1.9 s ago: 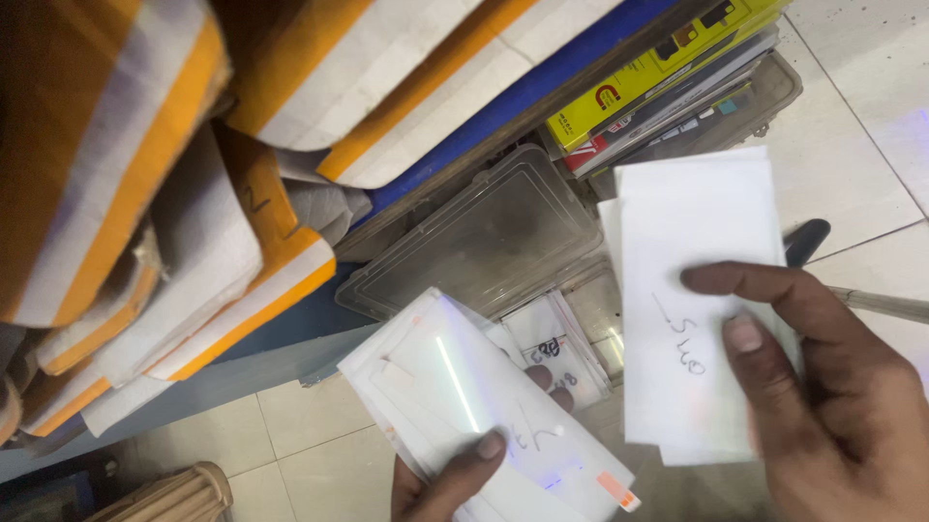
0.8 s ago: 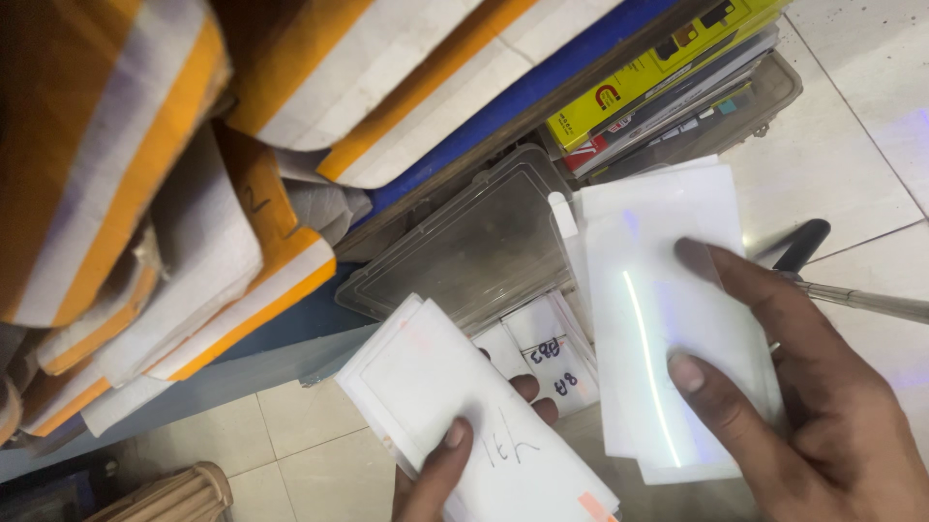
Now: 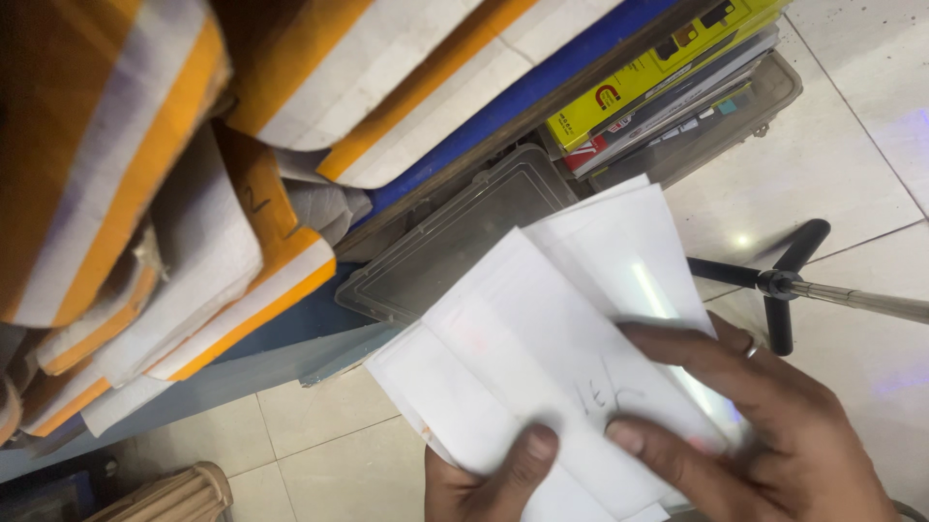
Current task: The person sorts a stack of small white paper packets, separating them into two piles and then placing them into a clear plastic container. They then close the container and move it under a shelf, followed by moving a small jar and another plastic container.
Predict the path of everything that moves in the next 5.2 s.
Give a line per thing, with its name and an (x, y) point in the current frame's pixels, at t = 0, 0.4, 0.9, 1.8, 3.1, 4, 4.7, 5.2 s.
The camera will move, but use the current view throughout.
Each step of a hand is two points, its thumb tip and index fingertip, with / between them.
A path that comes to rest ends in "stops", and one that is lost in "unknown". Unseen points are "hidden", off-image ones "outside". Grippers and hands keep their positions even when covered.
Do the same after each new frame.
stack of white paper packets: (515, 389) (492, 406) (519, 384) (527, 349) (558, 356) (549, 354) (579, 340) (524, 334)
stack of white paper packets: (631, 283) (669, 297) (656, 282) (668, 290) (679, 320) hidden hidden hidden
left hand: (546, 430)/(524, 355) (493, 398)/(491, 371) (554, 434)/(522, 365) (543, 399)/(527, 364) (513, 382)/(558, 369) (580, 446)/(568, 330) (578, 411)/(561, 339) (532, 375)/(551, 329)
right hand: (619, 431)/(622, 341) (698, 344)/(707, 278) (688, 374)/(654, 326) (682, 367)/(656, 324) (632, 453)/(628, 369) (605, 464)/(627, 307) (661, 408)/(656, 330) (637, 418)/(671, 294)

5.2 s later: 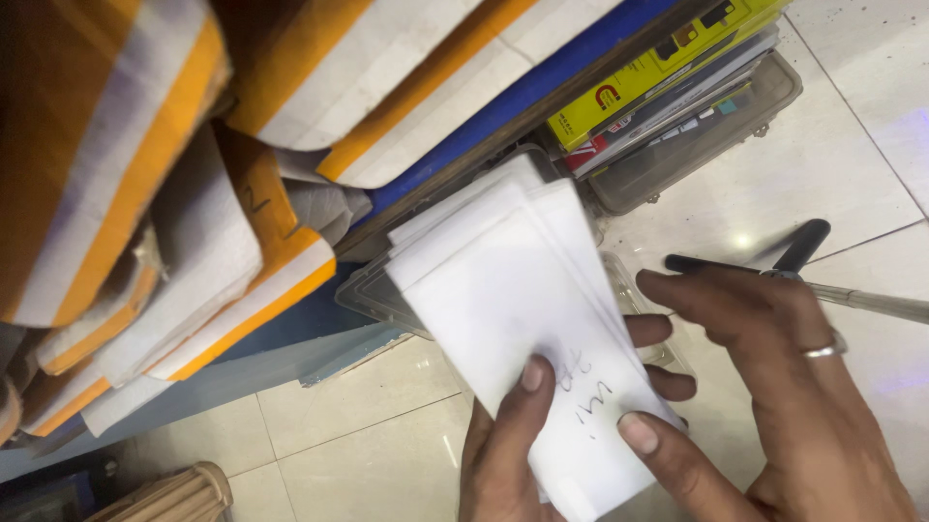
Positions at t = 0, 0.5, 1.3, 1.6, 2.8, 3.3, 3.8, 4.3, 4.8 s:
stack of white paper packets: (525, 334) (595, 319) (608, 305) (611, 309) (601, 327) (522, 328) (583, 323) (542, 323) (569, 323)
stack of white paper packets: hidden hidden hidden hidden (688, 284) (684, 306) (682, 276) (678, 295) (682, 276)
left hand: (534, 375)/(552, 329) (598, 356)/(595, 311) (600, 332)/(604, 301) (618, 344)/(601, 301) (637, 358)/(622, 319) (534, 348)/(550, 305) (630, 356)/(613, 323) (566, 338)/(567, 308) (630, 360)/(613, 327)
right hand: (639, 418)/(673, 294) (661, 349)/(661, 281) (655, 322)/(657, 274) (656, 325)/(674, 284) (649, 330)/(676, 324) (690, 296)/(743, 214) (648, 330)/(669, 310) (696, 299)/(722, 281) (658, 337)/(662, 312)

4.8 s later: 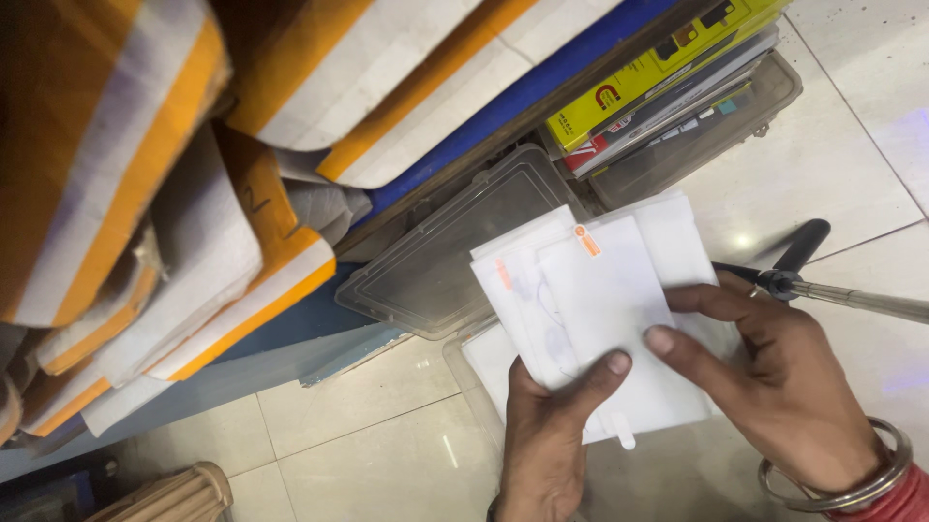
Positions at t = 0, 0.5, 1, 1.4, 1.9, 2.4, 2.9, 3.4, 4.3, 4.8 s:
stack of white paper packets: (566, 322) (527, 326) (546, 319) (521, 313) (560, 319) (502, 319) (599, 326) (596, 347) (631, 347) (611, 351)
stack of white paper packets: (679, 276) (676, 290) (687, 276) (662, 295) (672, 283) (672, 290) (683, 282) hidden hidden hidden
left hand: (626, 359)/(610, 325) (530, 339)/(534, 318) (602, 349)/(589, 323) (536, 319)/(553, 318) (588, 342)/(584, 331) (475, 332)/(502, 334) (558, 323)/(573, 305) (611, 357)/(625, 334) (665, 416)/(646, 327) (656, 435)/(623, 331)
right hand: (655, 336)/(660, 311) (699, 305)/(720, 271) (672, 315)/(648, 292) (660, 326)/(681, 270) (671, 317)/(642, 288) (678, 313)/(706, 241) (625, 351)/(630, 296) (631, 366)/(631, 256) (606, 439)/(615, 306) (593, 456)/(597, 301)

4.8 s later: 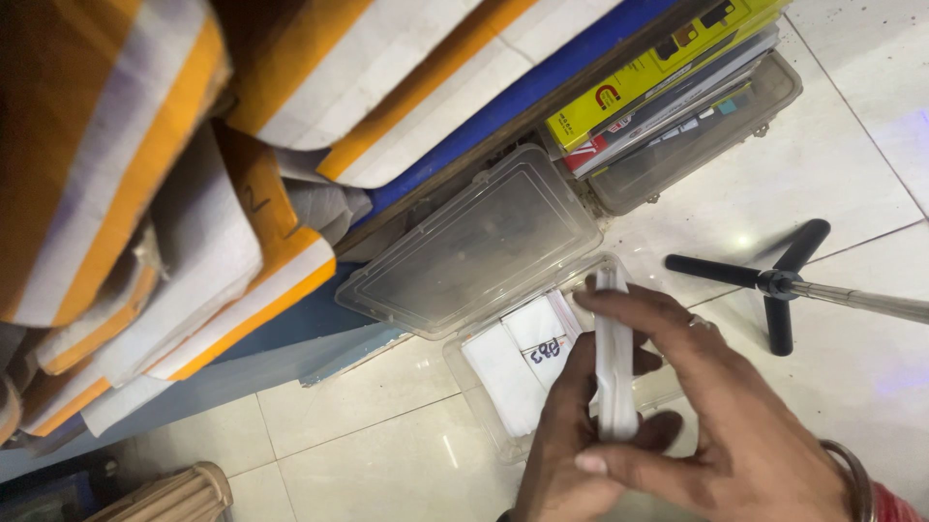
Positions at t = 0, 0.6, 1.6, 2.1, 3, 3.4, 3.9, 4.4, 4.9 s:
stack of white paper packets: (613, 352) (583, 334) (588, 337) (542, 335) (538, 339) (550, 339) (521, 338) stops
stack of white paper packets: hidden hidden (650, 232) (703, 280) (687, 291) (677, 286) (685, 295) (653, 315) (667, 304)
left hand: (658, 436)/(624, 332) (639, 380)/(631, 329) (639, 387)/(617, 335) (556, 360)/(575, 314) (536, 357)/(556, 316) (602, 361)/(584, 332) (519, 363)/(553, 321) (617, 368)/(586, 329) (561, 354)/(552, 324)
right hand: (595, 457)/(599, 302) (634, 359)/(641, 309) (661, 330)/(641, 317) (706, 290)/(747, 221) (691, 299)/(730, 224) (675, 321)/(644, 294) (692, 309)/(695, 256) (640, 351)/(647, 293) (668, 319)/(728, 202)

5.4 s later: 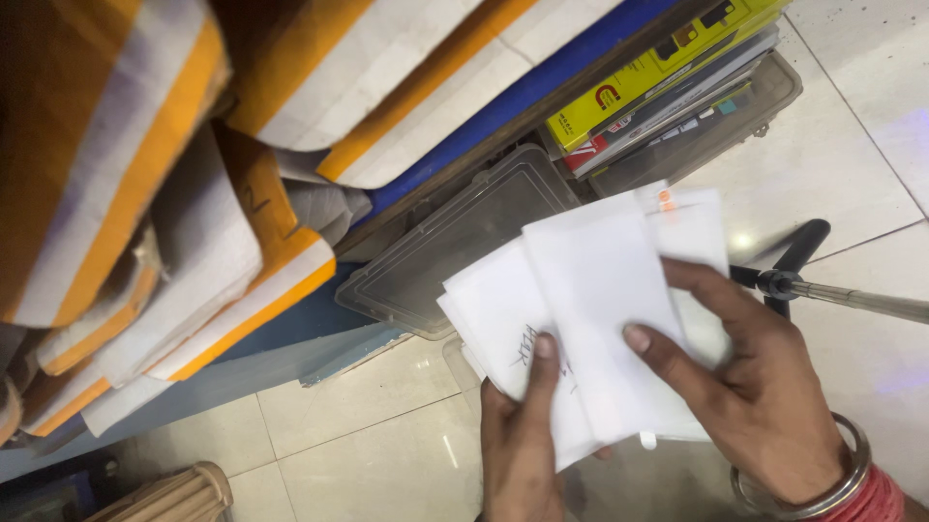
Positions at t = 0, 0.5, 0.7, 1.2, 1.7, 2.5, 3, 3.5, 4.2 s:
stack of white paper packets: (520, 336) (521, 330) (551, 336) (574, 347) (528, 347) (585, 360) (600, 348) (550, 346) (550, 346)
stack of white paper packets: (646, 304) (680, 290) (658, 290) (679, 282) (668, 303) hidden hidden (648, 295) (658, 295)
left hand: (553, 339)/(554, 342) (559, 347)/(556, 330) (613, 369)/(603, 357) (540, 343)/(569, 349) (510, 339)/(522, 332) (546, 354)/(589, 325) (604, 380)/(589, 332) (573, 359)/(560, 317) (581, 356)/(559, 319)
right hand: (631, 334)/(636, 271) (679, 308)/(666, 249) (628, 351)/(621, 297) (642, 327)/(636, 310) (666, 305)/(744, 198) (613, 372)/(627, 254) (623, 350)/(669, 260) (681, 298)/(726, 229) (628, 352)/(646, 333)

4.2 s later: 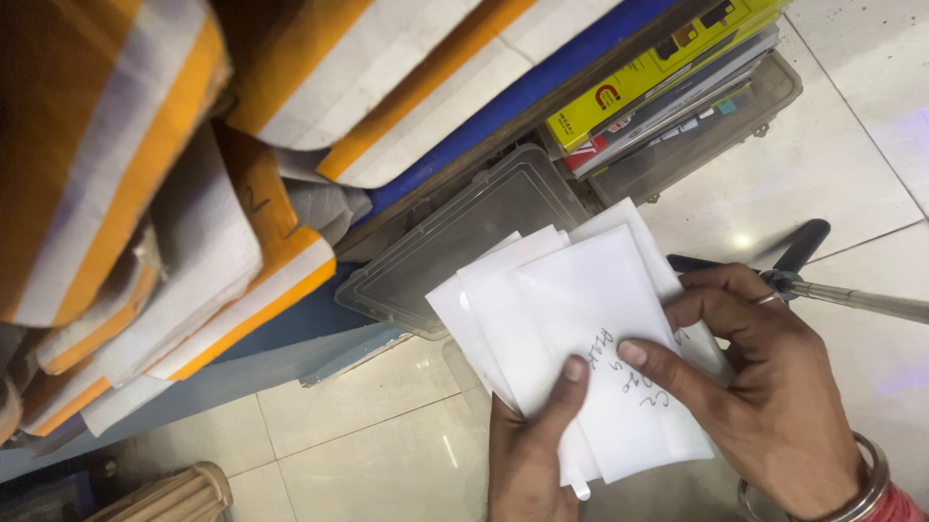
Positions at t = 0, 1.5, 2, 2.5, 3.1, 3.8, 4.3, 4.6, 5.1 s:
stack of white paper packets: (552, 348) (552, 351) (524, 342) (536, 342) (535, 338) (503, 338) (517, 338) (513, 347) (528, 341)
stack of white paper packets: (660, 297) (669, 283) (652, 318) (677, 299) (655, 299) (701, 285) (641, 309) (668, 292) (671, 291)
left hand: (583, 358)/(561, 321) (572, 360)/(542, 320) (556, 342)/(536, 324) (551, 353)/(535, 314) (531, 342)/(513, 319) (517, 353)/(484, 330) (553, 337)/(544, 327) (512, 357)/(523, 318) (552, 347)/(529, 323)
right hand: (630, 354)/(649, 336) (694, 314)/(692, 251) (656, 329)/(665, 304) (702, 299)/(733, 221) (659, 325)/(669, 290) (723, 285)/(701, 249) (632, 355)/(648, 307) (670, 315)/(718, 222) (668, 313)/(653, 274)

